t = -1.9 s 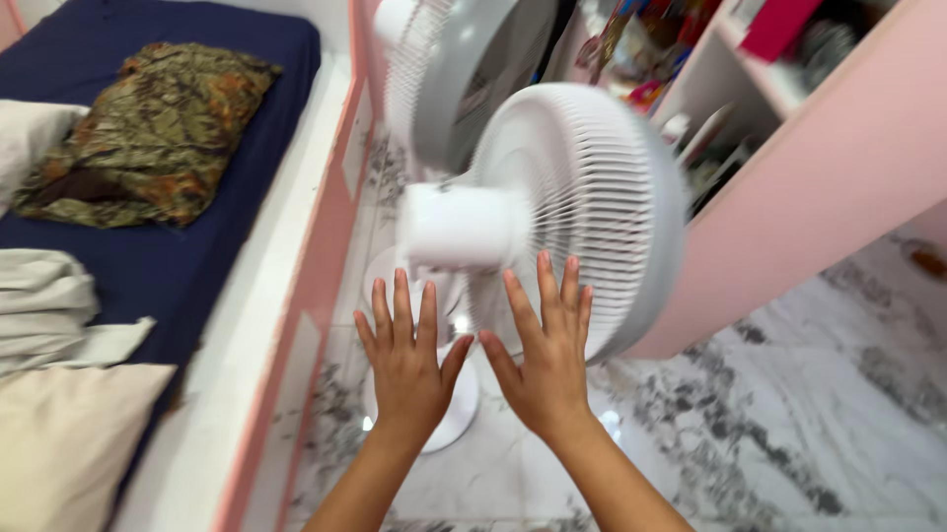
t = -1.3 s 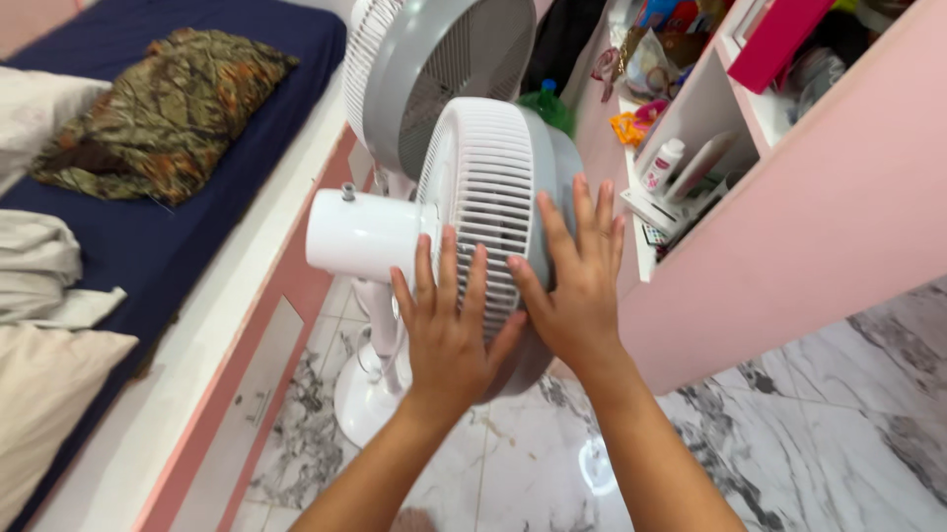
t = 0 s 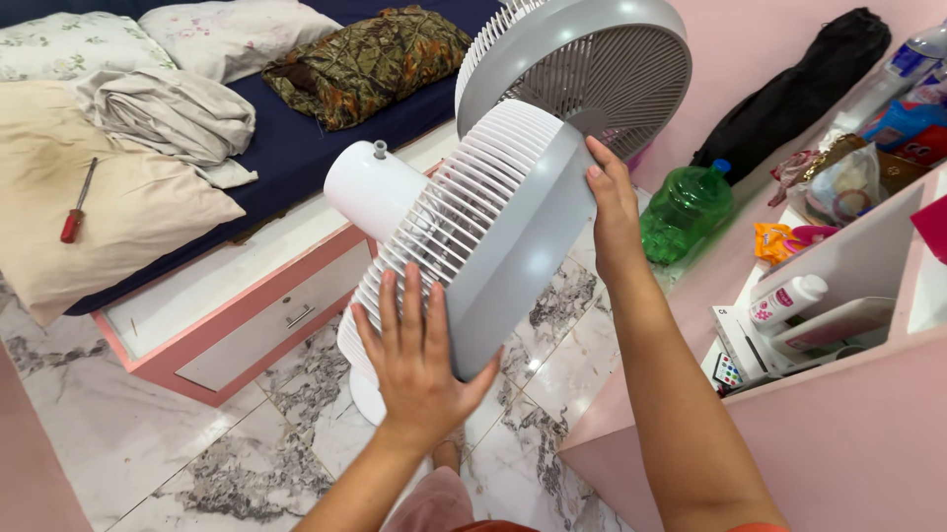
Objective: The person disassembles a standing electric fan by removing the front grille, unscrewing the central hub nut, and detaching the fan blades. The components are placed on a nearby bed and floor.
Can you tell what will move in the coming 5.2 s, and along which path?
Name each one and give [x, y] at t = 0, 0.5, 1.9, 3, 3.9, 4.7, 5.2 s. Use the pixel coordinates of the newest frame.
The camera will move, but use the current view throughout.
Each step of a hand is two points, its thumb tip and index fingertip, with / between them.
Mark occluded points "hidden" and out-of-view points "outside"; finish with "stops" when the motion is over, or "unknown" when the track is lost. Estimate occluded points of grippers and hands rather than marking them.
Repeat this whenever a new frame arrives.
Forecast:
white standing fan: [436, 229] [384, 178] [329, 144] [345, 170] [336, 168] [327, 164] [339, 175]
grey front fan grille: [518, 254] [439, 238] [345, 212] [353, 243] [346, 227] [348, 217] [361, 234]
left hand: [500, 350]/[433, 287] [376, 305]/[319, 230] [236, 294]/[180, 223] [189, 293]/[225, 293] [174, 248]/[158, 242] [333, 251]/[255, 177] [179, 257]/[169, 259]
right hand: [596, 167]/[587, 139] [531, 192]/[543, 152] [462, 211]/[495, 143] [430, 214]/[473, 131] [418, 225]/[447, 134] [470, 187]/[490, 133] [459, 200]/[486, 150]

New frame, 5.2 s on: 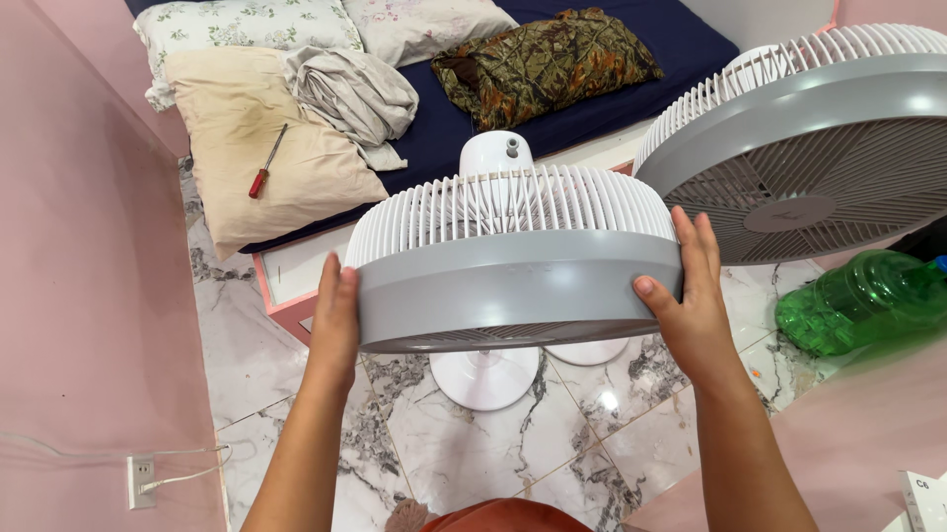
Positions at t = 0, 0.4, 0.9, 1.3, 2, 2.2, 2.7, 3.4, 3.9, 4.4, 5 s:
white standing fan: [503, 210] [501, 205] [498, 206] [504, 206] [500, 230] stops
grey front fan grille: [518, 290] [511, 289] [524, 291] [519, 290] [533, 318] [533, 337] [530, 395] [496, 429] [407, 463] [371, 455] [322, 438]
left hand: [346, 268]/[334, 255] [325, 283]/[360, 286] [441, 271]/[351, 229] [420, 264]/[340, 229] [450, 316]/[355, 261] [450, 340]/[360, 281] [416, 375]/[393, 388] [396, 425]/[382, 459] [306, 416]/[282, 440] [209, 403]/[181, 423] [150, 334]/[134, 355]
right hand: [636, 277]/[677, 214] [643, 270]/[686, 218] [688, 259]/[641, 260] [693, 261]/[653, 264] [712, 285]/[658, 277] [712, 300]/[670, 281] [713, 341]/[668, 314] [678, 370]/[648, 353] [553, 381]/[547, 367] [445, 380]/[438, 376] [413, 383]/[405, 377]

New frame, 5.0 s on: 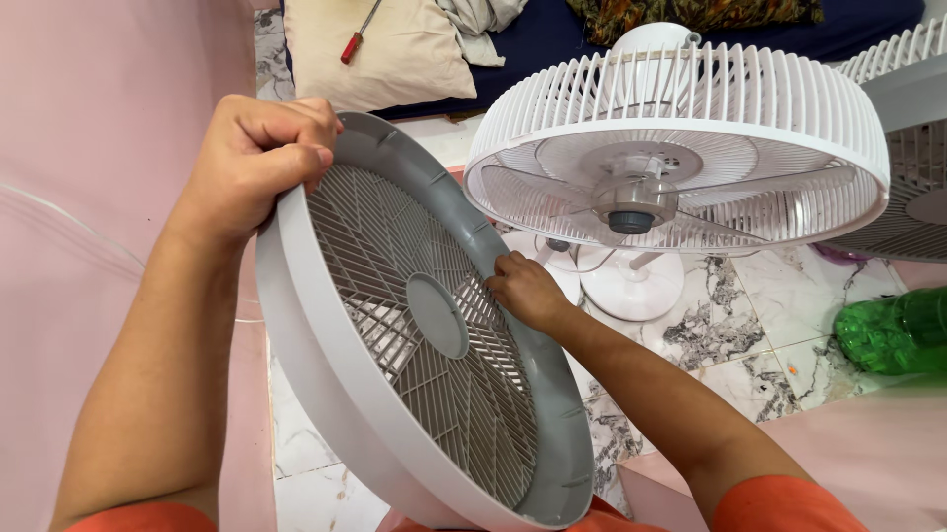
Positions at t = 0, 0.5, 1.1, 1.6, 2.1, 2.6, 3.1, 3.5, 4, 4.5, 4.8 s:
grey front fan grille: [426, 322] [433, 323] [426, 323] [320, 256] [279, 182] [332, 121] [361, 48] [383, 68] [369, 19] [369, 32] [361, 27]
left hand: [320, 160]/[300, 180] [335, 174]/[304, 186] [325, 179]/[290, 190] [231, 179]/[200, 198] [219, 161]/[200, 187] [261, 82]/[250, 96] outside/[291, 1] [300, 17]/outside outside outside outside
right hand: [497, 295]/[490, 287] [498, 295]/[498, 290] [499, 291]/[501, 280] [426, 247]/[426, 250] [367, 223]/[366, 220] [358, 143]/[365, 143] [351, 31]/[356, 25] [325, 7]/outside [316, 1]/outside [381, 46]/[386, 49] [438, 101]/[442, 105]

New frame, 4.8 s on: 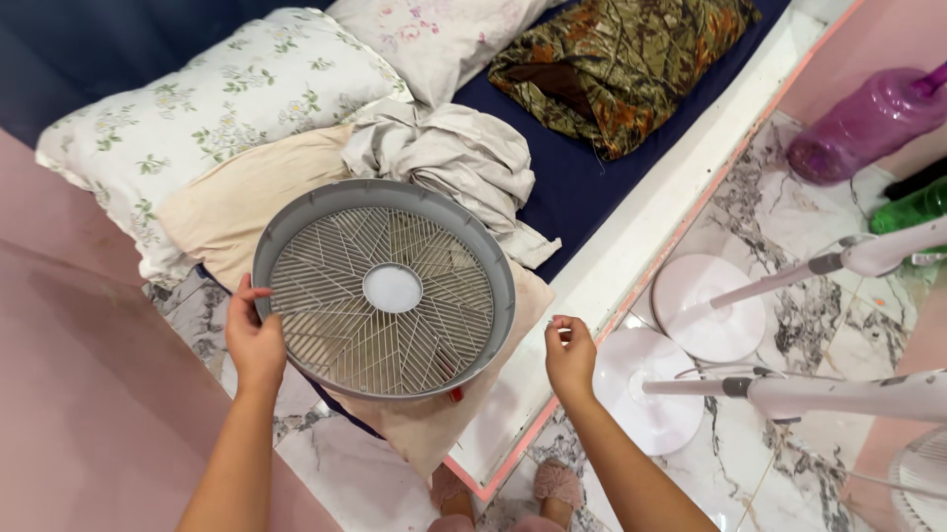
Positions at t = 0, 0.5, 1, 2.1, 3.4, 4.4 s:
white standing fan: [829, 396] [829, 396] [829, 396] [829, 396] [829, 396] outside
grey front fan grille: [388, 288] outside stops
left hand: [275, 319]/[270, 291] [413, 320]/[408, 287] [546, 362]/[552, 343] [547, 363]/[544, 341] outside outside
right hand: [551, 325]/[554, 324] [555, 337]/[558, 338] [558, 354]/[563, 354] [581, 366]/[584, 361] outside outside

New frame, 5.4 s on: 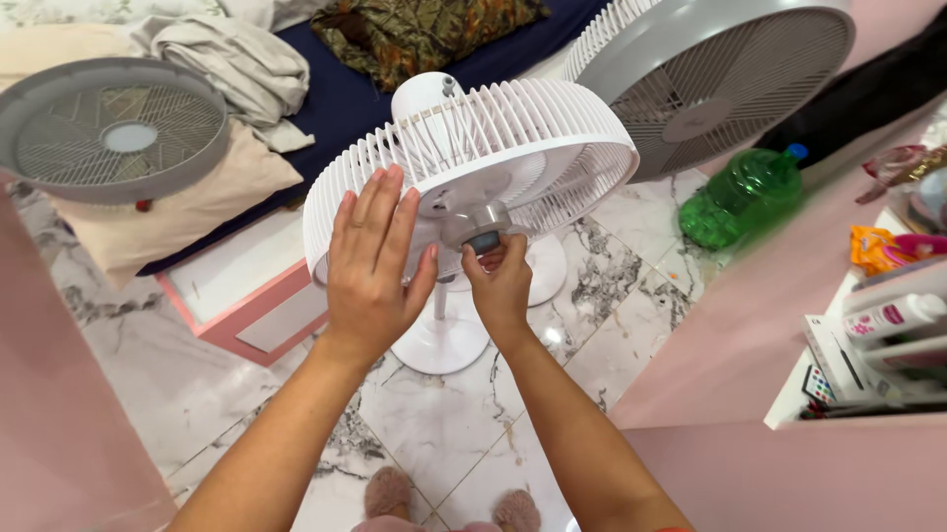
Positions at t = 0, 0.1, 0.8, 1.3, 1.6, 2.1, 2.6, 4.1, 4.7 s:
clear plastic fan blades: [476, 216] [476, 216] [482, 227] [487, 218] [484, 216] [485, 222] [482, 220] [489, 231] [480, 238]
left hand: [430, 250]/[410, 195] [432, 252]/[415, 195] [469, 249]/[469, 262] [455, 230]/[489, 251] [450, 229]/[482, 251] [452, 234]/[481, 254] [443, 233]/[491, 244] [444, 255]/[507, 260] [436, 264]/[478, 276]
right hand: [464, 248]/[494, 240] [472, 250]/[494, 246] [483, 252]/[499, 252] [474, 260]/[500, 247] [472, 254]/[504, 246] [471, 251]/[494, 256] [467, 262]/[491, 257] [479, 289]/[485, 279] [486, 287]/[482, 286]

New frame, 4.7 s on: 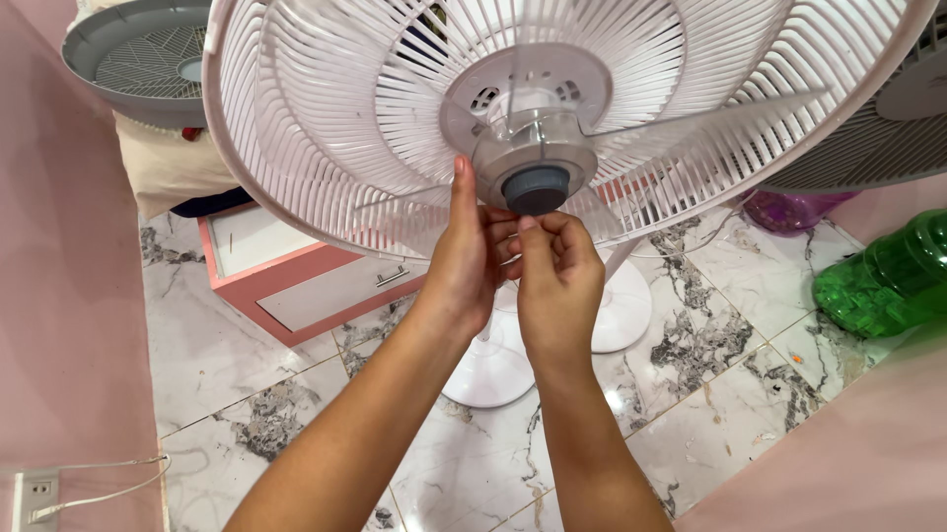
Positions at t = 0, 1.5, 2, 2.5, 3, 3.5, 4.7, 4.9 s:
clear plastic fan blades: [534, 145] [537, 136] [536, 143] [538, 142] [540, 135] [545, 118] [539, 146] [538, 140]
dark grey hub nut: [536, 189] [538, 178] [537, 186] [538, 185] [537, 182] [540, 163] [534, 177] [530, 181]
left hand: [455, 162]/[519, 213] [474, 163]/[514, 195] [475, 166]/[499, 195] [476, 162]/[513, 197] [496, 141]/[525, 191] [496, 132]/[507, 188] [484, 155]/[518, 204] [483, 148]/[518, 200]
right hand: [527, 221]/[523, 222] [511, 219]/[564, 207] [508, 216]/[566, 190] [493, 205]/[563, 181] [502, 189]/[558, 199] [496, 162]/[554, 185] [508, 180]/[563, 176] [555, 166]/[524, 204]

